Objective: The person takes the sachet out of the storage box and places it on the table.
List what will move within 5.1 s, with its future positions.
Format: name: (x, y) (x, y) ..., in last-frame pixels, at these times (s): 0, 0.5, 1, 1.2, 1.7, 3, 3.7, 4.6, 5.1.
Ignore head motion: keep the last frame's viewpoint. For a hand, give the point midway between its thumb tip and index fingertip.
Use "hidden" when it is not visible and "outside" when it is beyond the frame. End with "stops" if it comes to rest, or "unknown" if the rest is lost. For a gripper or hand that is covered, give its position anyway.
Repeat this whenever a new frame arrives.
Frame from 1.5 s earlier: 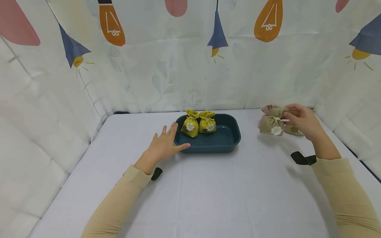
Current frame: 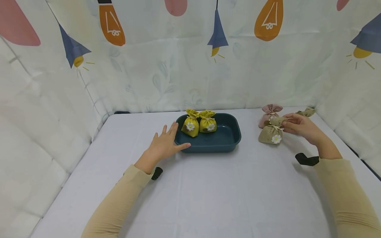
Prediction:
right hand: (278, 122) (280, 119) (282, 111) (279, 109) (265, 108) (219, 115) (208, 117) (206, 114) (209, 110)

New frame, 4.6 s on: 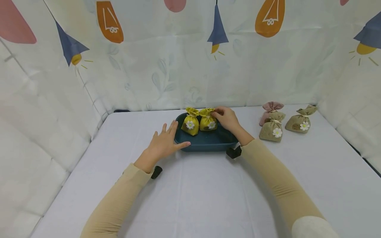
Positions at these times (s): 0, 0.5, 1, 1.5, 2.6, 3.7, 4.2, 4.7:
yellow sachet with white flower: (208, 121) (210, 119) (212, 118) (217, 117) (245, 115) (275, 117) (285, 120) (296, 123)
right hand: (206, 113) (209, 109) (211, 107) (218, 105) (248, 104) (281, 105) (292, 109) (302, 112)

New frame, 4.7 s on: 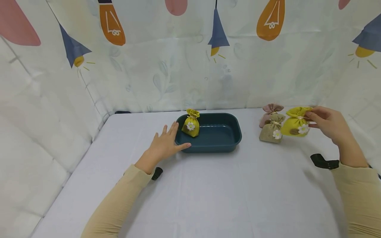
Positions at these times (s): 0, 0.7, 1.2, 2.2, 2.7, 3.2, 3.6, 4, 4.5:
yellow sachet with white flower: (296, 124) (302, 131) (302, 137) stops
right hand: (302, 113) (309, 121) (308, 128) (311, 123) (305, 114) (293, 110) (279, 108) (261, 110) (237, 115)

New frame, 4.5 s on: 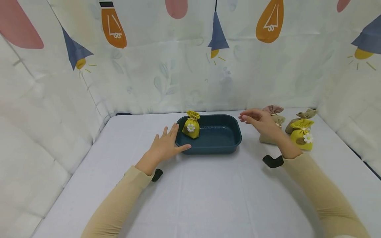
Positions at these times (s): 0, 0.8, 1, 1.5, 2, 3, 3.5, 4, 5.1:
yellow sachet with white flower: (191, 127) (191, 127) (191, 127) (191, 127) (191, 127) (191, 126) (190, 126) (192, 127) (201, 124)
right hand: (237, 116) (207, 122) (201, 124) (195, 123) (192, 120) (191, 118) (190, 117) (189, 116) (200, 111)

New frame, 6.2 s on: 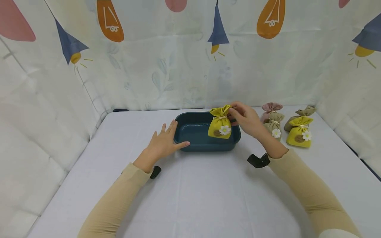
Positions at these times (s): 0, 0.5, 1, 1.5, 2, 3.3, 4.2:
yellow sachet with white flower: (220, 124) (234, 127) (249, 131) (264, 134) (276, 139) (281, 147) (279, 144)
right hand: (222, 110) (237, 112) (254, 116) (270, 120) (281, 125) (288, 136) (287, 135)

